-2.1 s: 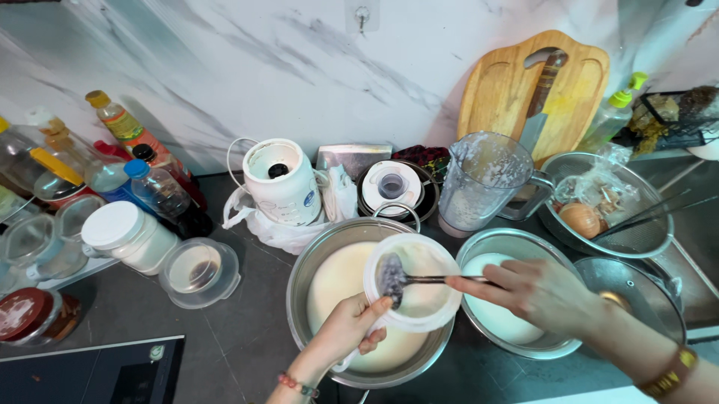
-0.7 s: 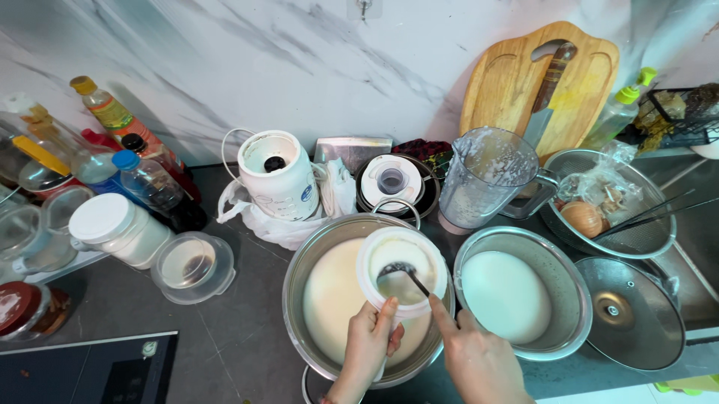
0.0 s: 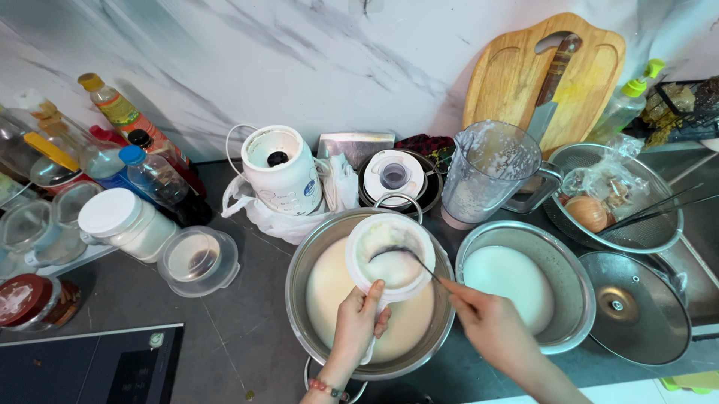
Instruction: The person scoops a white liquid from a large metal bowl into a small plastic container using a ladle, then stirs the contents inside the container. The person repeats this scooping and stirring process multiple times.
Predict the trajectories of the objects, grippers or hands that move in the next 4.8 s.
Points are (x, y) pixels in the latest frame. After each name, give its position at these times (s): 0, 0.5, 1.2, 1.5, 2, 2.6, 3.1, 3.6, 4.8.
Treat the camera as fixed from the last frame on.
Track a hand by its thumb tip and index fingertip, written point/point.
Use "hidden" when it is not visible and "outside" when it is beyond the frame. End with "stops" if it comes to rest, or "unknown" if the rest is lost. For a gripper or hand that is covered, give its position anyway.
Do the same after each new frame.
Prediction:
white plastic strainer with handle: (390, 259) (399, 267) (394, 261) (394, 262) (403, 263) (397, 262) (397, 262) (392, 257) (406, 267)
metal ladle: (412, 255) (415, 268) (416, 256) (421, 273) (413, 252) (414, 258) (426, 257) (419, 271) (411, 249)
left hand: (380, 282)/(382, 296) (391, 290)/(394, 304) (384, 283)/(387, 298) (385, 286)/(388, 298) (395, 291)/(400, 301) (386, 286)/(388, 300) (390, 288)/(391, 300) (382, 282)/(386, 290) (395, 288)/(391, 303)
right hand: (452, 300)/(440, 281) (461, 326)/(441, 289) (453, 300)/(441, 280) (468, 323)/(450, 295) (461, 306)/(440, 276) (478, 313)/(450, 279) (469, 301)/(454, 278) (470, 328)/(452, 293) (447, 302)/(428, 279)

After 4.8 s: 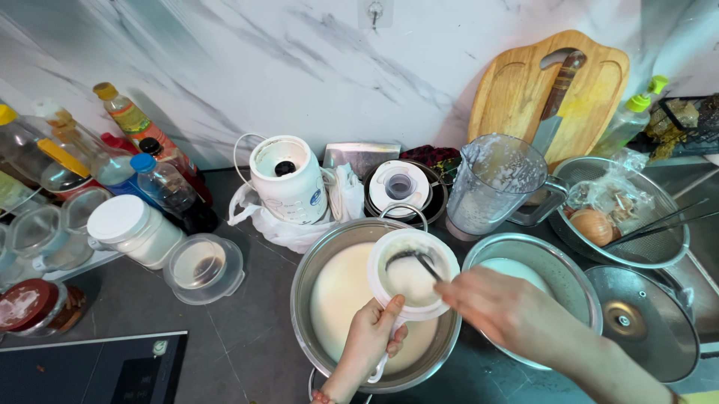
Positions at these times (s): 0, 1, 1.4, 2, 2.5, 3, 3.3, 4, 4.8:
white plastic strainer with handle: (412, 276) (422, 248) (419, 250) (413, 251) (412, 255) (407, 252) stops
metal ladle: (420, 258) (449, 257) (453, 250) (452, 230) (441, 262) (440, 260) (444, 250) (454, 233) (435, 268)
left hand: (401, 297)/(398, 312) (409, 276)/(410, 286) (405, 276)/(407, 287) (398, 280)/(398, 293) (400, 285)/(401, 296) (394, 283)/(397, 292) (392, 282)/(393, 293) (387, 287)/(389, 299) (388, 284)/(382, 297)
right hand: (456, 311)/(437, 289) (534, 217)/(506, 248) (547, 233)/(519, 254) (552, 316)/(516, 288) (508, 285)/(483, 285) (532, 213)/(506, 246) (544, 217)/(516, 246) (557, 357)/(527, 310) (536, 233)/(507, 262)

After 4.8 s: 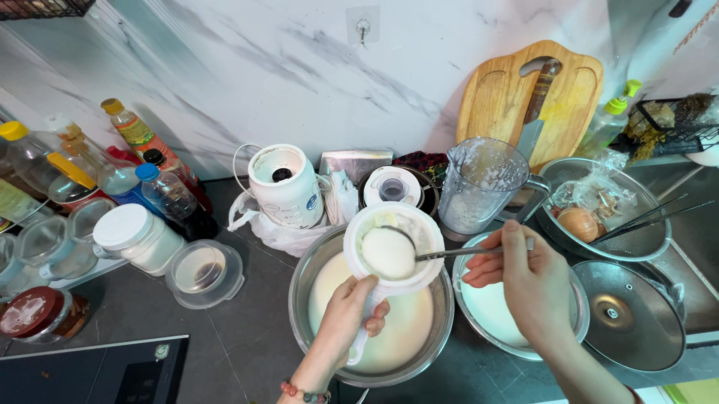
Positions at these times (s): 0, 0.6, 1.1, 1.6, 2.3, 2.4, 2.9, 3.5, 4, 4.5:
white plastic strainer with handle: (393, 250) (392, 250) (389, 250) (403, 267) (385, 250) (382, 248) (395, 258) (395, 261) (400, 260) (395, 251)
metal ladle: (419, 258) (427, 219) (423, 218) (423, 262) (405, 241) (399, 235) (417, 269) (408, 249) (422, 266) (414, 240)
left hand: (377, 277)/(372, 289) (376, 278)/(375, 289) (372, 278)/(372, 290) (385, 292)/(381, 307) (374, 280)/(371, 294) (373, 275)/(370, 289) (380, 287)/(378, 301) (383, 287)/(382, 299) (385, 287)/(381, 301) (379, 276)/(379, 284)
right hand: (509, 221)/(485, 249) (521, 273)/(487, 273) (502, 333)/(483, 292) (476, 252)/(480, 305) (442, 307)/(427, 286) (438, 303)/(426, 280) (472, 275)/(455, 282) (440, 310)/(427, 287) (464, 293)/(449, 285) (466, 319)/(446, 289)

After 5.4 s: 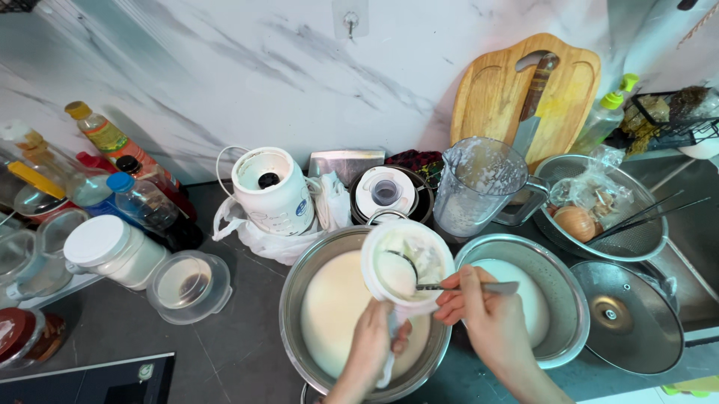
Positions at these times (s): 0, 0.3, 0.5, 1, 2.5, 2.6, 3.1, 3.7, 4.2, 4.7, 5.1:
white plastic strainer with handle: (407, 269) (411, 264) (417, 262) (448, 251) (417, 248) (417, 251) (416, 259) (407, 260) (416, 270) (411, 277) (404, 267)
metal ladle: (420, 287) (434, 273) (445, 265) (495, 225) (527, 178) (525, 179) (533, 175) (547, 174) (450, 253) (429, 279) (434, 268)
left hand: (389, 302)/(401, 301) (392, 300)/(403, 305) (397, 299)/(409, 305) (425, 282)/(434, 293) (395, 279)/(408, 288) (396, 287)/(406, 299) (395, 294)/(408, 304) (388, 293)/(399, 302) (396, 301)/(405, 306) (389, 313)/(399, 318) (385, 302)/(395, 308)
right hand: (465, 268)/(446, 289) (498, 253)/(472, 273) (517, 234)/(489, 264) (604, 173)/(563, 212) (547, 228)/(537, 215) (543, 231)/(534, 219) (547, 233)/(536, 220) (613, 201)/(588, 197) (489, 317)/(470, 296) (479, 330)/(451, 330) (484, 313)/(474, 288)

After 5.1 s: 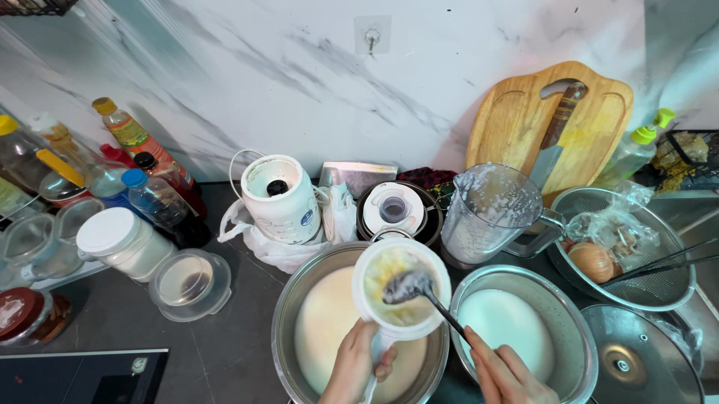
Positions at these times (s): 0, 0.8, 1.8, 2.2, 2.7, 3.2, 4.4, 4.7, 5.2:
white plastic strainer with handle: (401, 291) (409, 288) (393, 283) (391, 289) (405, 286) (403, 294) (407, 305) (407, 306) (405, 317)
metal ladle: (430, 296) (421, 287) (417, 294) (402, 313) (431, 282) (514, 214) (531, 224) (539, 214) (555, 344)
left hand: (377, 325)/(387, 332) (382, 317)/(394, 323) (378, 317)/(385, 326) (372, 324)/(383, 331) (387, 317)/(397, 324) (385, 324)/(395, 336) (383, 341)/(397, 348) (384, 343)/(398, 348) (380, 345)/(393, 364)
right hand: (479, 352)/(470, 324) (457, 344)/(452, 319) (452, 333)/(437, 312) (444, 334)/(433, 329) (488, 318)/(471, 307) (536, 276)/(538, 245) (548, 276)/(545, 254) (567, 273)/(559, 255) (607, 401)/(590, 379)

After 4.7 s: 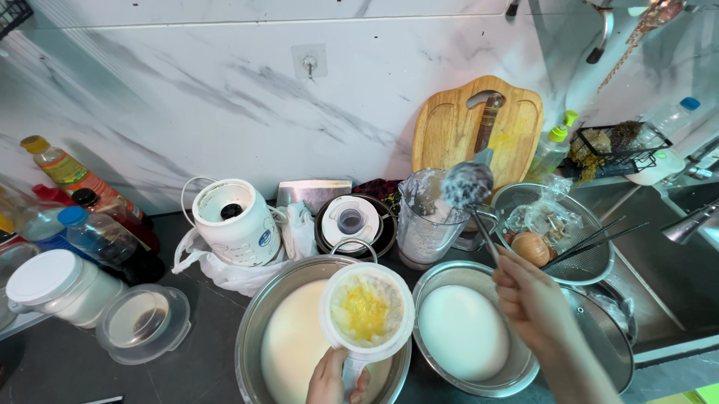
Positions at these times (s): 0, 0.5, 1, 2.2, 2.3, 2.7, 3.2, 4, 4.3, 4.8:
white plastic strainer with handle: (366, 313) (367, 325) (355, 320) (356, 325) (356, 325) (358, 326) (363, 330) (356, 330) (346, 330) (347, 328)
metal ladle: (473, 212) (504, 329) (511, 330) (508, 333) (495, 321) (469, 363) (480, 340) (393, 301) (375, 305) (367, 321)
left hand: (347, 352)/(361, 355) (344, 355)/(358, 372) (333, 358)/(344, 376) (336, 362)/(346, 375) (335, 361)/(346, 376) (337, 363)/(348, 374) (339, 364)/(351, 380) (333, 367)/(344, 381) (323, 368)/(341, 378) (323, 364)/(340, 379)
right hand: (501, 261)/(494, 247) (550, 373)/(536, 356) (534, 361)/(529, 351) (518, 371)/(512, 353) (499, 365)/(493, 348) (531, 365)/(504, 376) (561, 344)/(533, 356) (456, 349)/(437, 341) outside/(411, 388) outside/(402, 379)

